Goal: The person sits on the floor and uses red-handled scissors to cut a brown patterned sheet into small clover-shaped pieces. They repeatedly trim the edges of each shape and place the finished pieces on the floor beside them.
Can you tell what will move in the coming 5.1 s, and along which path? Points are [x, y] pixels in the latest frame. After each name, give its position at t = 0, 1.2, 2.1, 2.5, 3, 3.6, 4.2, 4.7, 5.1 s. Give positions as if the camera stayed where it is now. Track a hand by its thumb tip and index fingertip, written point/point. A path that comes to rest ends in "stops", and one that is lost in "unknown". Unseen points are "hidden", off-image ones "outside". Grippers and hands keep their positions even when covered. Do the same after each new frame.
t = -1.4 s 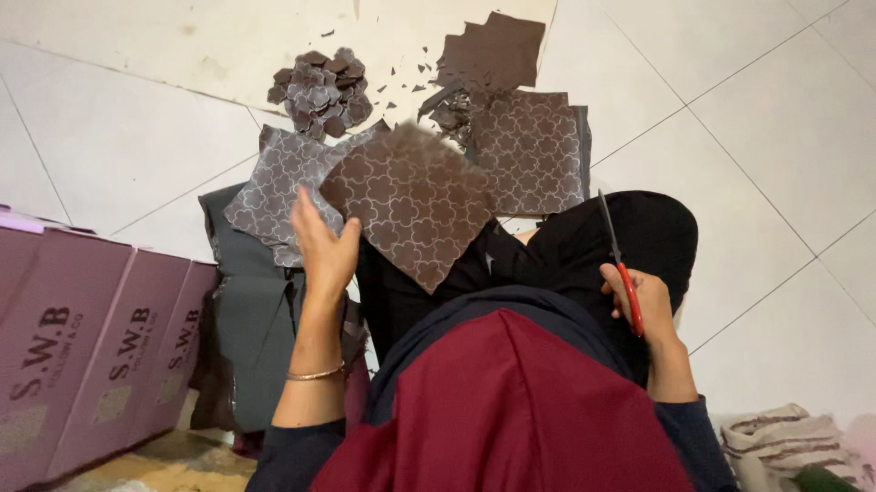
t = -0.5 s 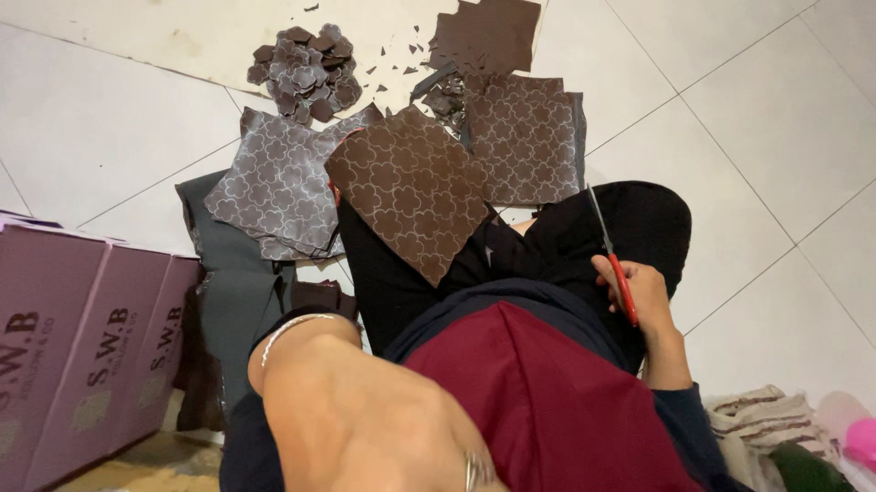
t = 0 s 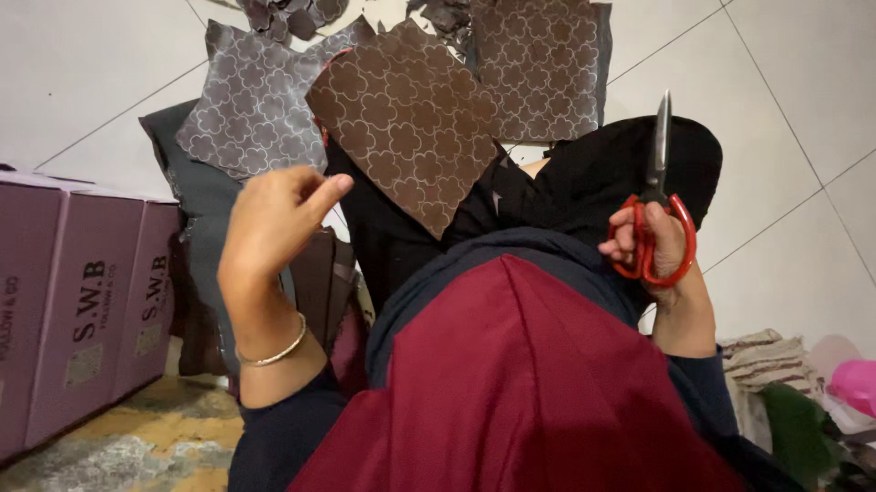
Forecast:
red-handled scissors: [654, 195] [629, 118] [635, 200] [601, 258] stops
brown clover-patterned sheet: [407, 123] [409, 136] [470, 102] [472, 111] [503, 118] [510, 119] [518, 124] [533, 126] [537, 126]
left hand: [345, 181]/[324, 198] [386, 183]/[402, 157] [491, 160]/[506, 137] [521, 177]/[522, 153] [530, 187]/[532, 162] [541, 185]/[529, 158] [546, 189]/[525, 144] [548, 194]/[536, 166] [551, 198]/[540, 170]
right hand: [658, 203]/[620, 223] [549, 156]/[579, 151] [594, 234]/[594, 224] [588, 285]/[572, 261] [578, 293]/[583, 275] [575, 302]/[581, 281] [581, 300]/[603, 285] [583, 300]/[603, 289] [581, 299]/[597, 289]

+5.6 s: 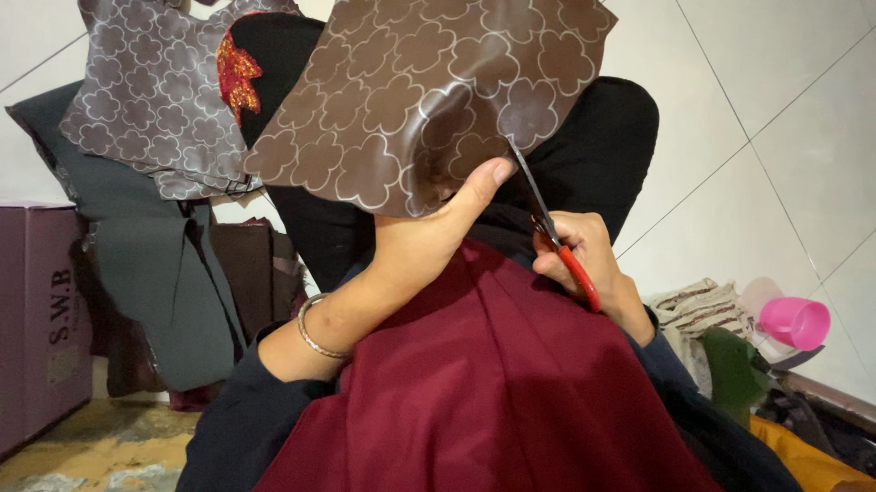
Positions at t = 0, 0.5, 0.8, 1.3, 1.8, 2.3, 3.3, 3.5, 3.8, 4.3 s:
red-handled scissors: [550, 228] [550, 227] [554, 221] [562, 214] [563, 212] [562, 204] [568, 205] [569, 205] [574, 207] [578, 210]
brown clover-patterned sheet: [435, 96] [446, 97] [446, 94] [472, 88] [463, 93] [433, 86] [454, 81] [461, 79] [468, 75] [483, 71]
left hand: [498, 171]/[488, 142] [493, 158]/[483, 135] [500, 160]/[489, 136] [521, 166]/[498, 118] [522, 166]/[506, 114] [531, 172]/[526, 184] [523, 173]/[516, 153] [524, 175]/[519, 152] [526, 181]/[507, 122] [526, 188]/[505, 105]
right hand: [537, 268]/[552, 255] [536, 265]/[537, 245] [534, 261]/[545, 242] [568, 261]/[547, 233] [585, 262]/[531, 226] [582, 248]/[530, 224] [610, 257]/[563, 238] [613, 259]/[563, 236] [621, 258]/[571, 238] [630, 258]/[581, 240]

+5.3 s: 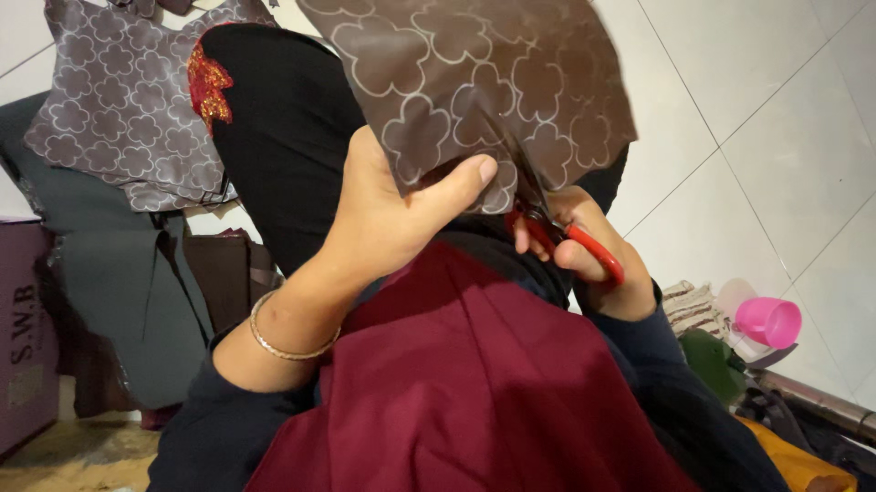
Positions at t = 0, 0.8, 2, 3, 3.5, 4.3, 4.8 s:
red-handled scissors: [539, 212] [543, 223] [528, 207] [540, 228] [538, 230] [535, 229] [543, 238]
brown clover-patterned sheet: [486, 82] [498, 92] [429, 54] [443, 75] [453, 74] [455, 74] [475, 72]
left hand: [482, 167]/[481, 156] [496, 190]/[492, 157] [457, 124]/[426, 117] [446, 147]/[455, 81] [438, 153]/[463, 91] [473, 165]/[472, 81] [474, 189]/[481, 96]
right hand: [580, 258]/[521, 233] [576, 272]/[551, 251] [557, 248]/[523, 246] [580, 236]/[536, 270] [580, 254]/[540, 279] [572, 248]/[521, 267] [586, 260]/[525, 281]

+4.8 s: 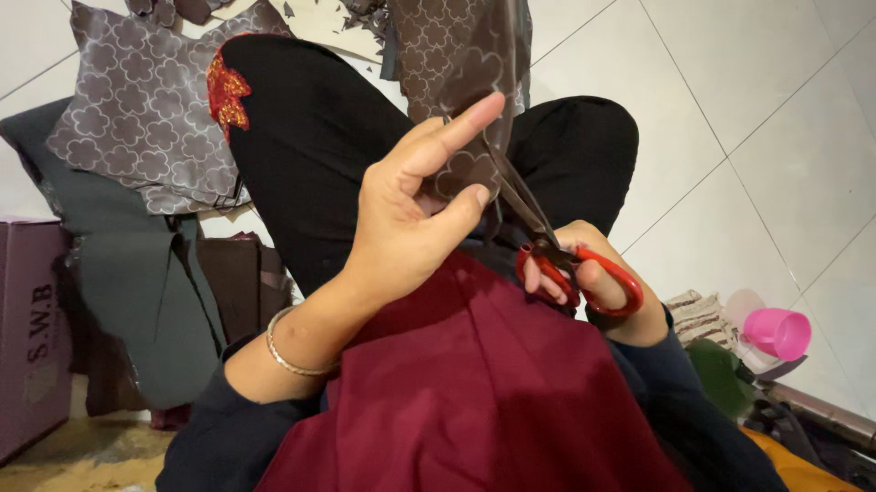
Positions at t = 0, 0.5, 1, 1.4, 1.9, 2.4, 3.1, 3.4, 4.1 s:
red-handled scissors: [550, 246] [559, 250] [550, 245] [552, 242] [549, 236] [558, 239] [571, 235] stops
brown clover-patterned sheet: [486, 82] [480, 85] [496, 87] [505, 89] [503, 89] [512, 94] [533, 106] [535, 109] [530, 117]
left hand: [483, 196]/[491, 105] [497, 175]/[492, 111] [507, 192]/[495, 120] [508, 198]/[496, 125] [509, 201]/[498, 126] [513, 206]/[505, 131] [513, 222]/[519, 144] [510, 228]/[525, 148] [506, 225]/[526, 147]
right hand: [594, 268]/[532, 288] [621, 250]/[544, 304] [592, 284]/[530, 276] [587, 290]/[541, 268] [604, 286]/[541, 271] [611, 290]/[557, 272] [629, 289]/[578, 262] [636, 290]/[595, 257] [634, 286]/[593, 253]

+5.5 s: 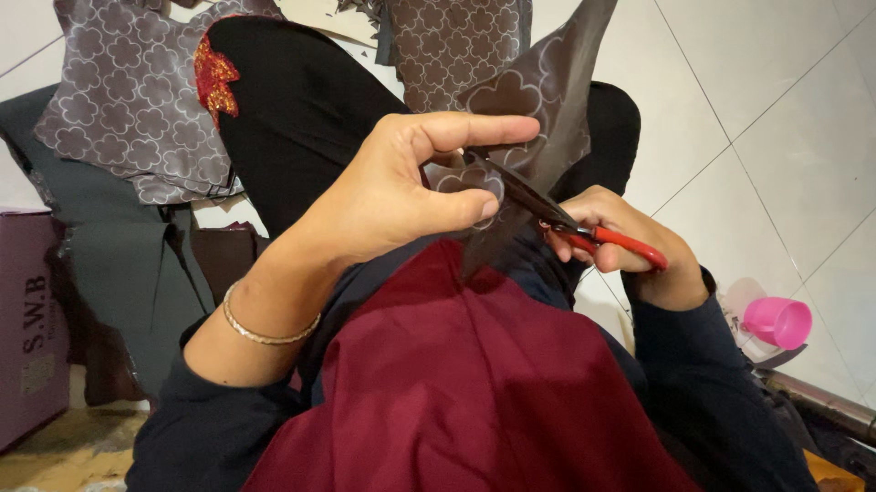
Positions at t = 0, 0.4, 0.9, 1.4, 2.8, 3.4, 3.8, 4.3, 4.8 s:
red-handled scissors: [563, 223] [554, 227] [548, 228] [539, 224] [526, 243] [534, 245] [530, 242] [527, 237] [558, 177]
brown clover-patterned sheet: [545, 109] [550, 109] [544, 111] [532, 112] [547, 119] [546, 127] [547, 125] [549, 121] [440, 114]
left hand: [488, 206]/[529, 134] [486, 202]/[528, 134] [478, 203]/[521, 135] [477, 208]/[523, 135] [466, 229]/[525, 151] [464, 231]/[527, 161] [464, 227]/[529, 158] [459, 226]/[523, 155] [459, 120]/[449, 65]
right hand: [623, 262]/[575, 255] [602, 263]/[566, 263] [596, 258]/[568, 267] [592, 253]/[557, 267] [593, 257]/[531, 292] [593, 280]/[536, 286] [585, 284]/[527, 280] [572, 269]/[545, 273] [550, 213]/[531, 215]

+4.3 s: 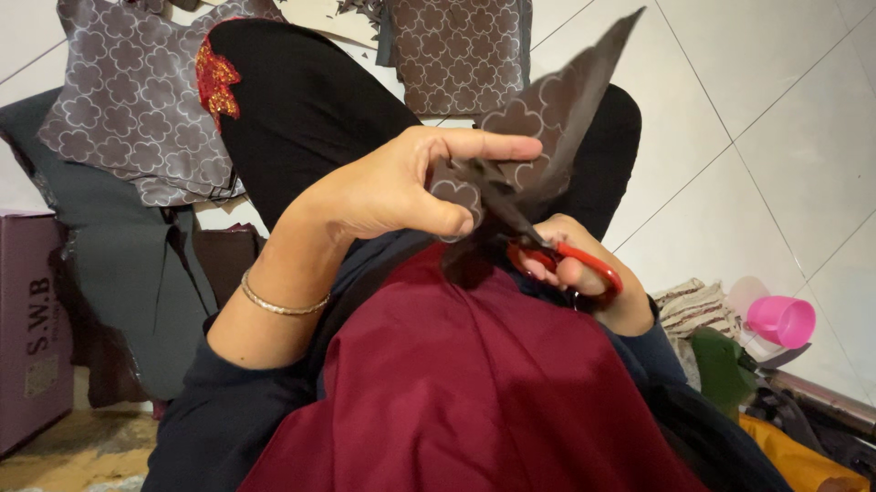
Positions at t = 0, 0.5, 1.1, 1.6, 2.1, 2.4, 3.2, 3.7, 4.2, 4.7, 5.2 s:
red-handled scissors: [528, 236] [559, 177] [596, 113] [578, 172] [529, 213] [529, 215] [532, 220] [532, 222] stops
brown clover-patterned sheet: [550, 120] [449, 120] stops
small brown clover piece: hidden [433, 113] [516, 170] [479, 142] [499, 169] [500, 174] [497, 186] [500, 189] [499, 192] [490, 194] [487, 191]
left hand: [461, 226]/[524, 155] [460, 121]/[449, 65] [509, 178]/[514, 150] [491, 161]/[492, 122] [513, 184]/[506, 156] [512, 178]/[507, 171] [511, 181]/[498, 191] [515, 186]/[504, 196] [513, 188]/[502, 199] [511, 191]/[497, 197] [511, 191]/[495, 197]
right hand: [574, 268]/[547, 273] [552, 213]/[532, 215] [542, 156]/[539, 154] [561, 216]/[535, 176] [543, 266]/[493, 208] [547, 266]/[497, 221] [564, 277]/[506, 245] [569, 283]/[489, 234] [572, 272]/[506, 225] [578, 283]/[514, 252] [581, 277]/[534, 248]

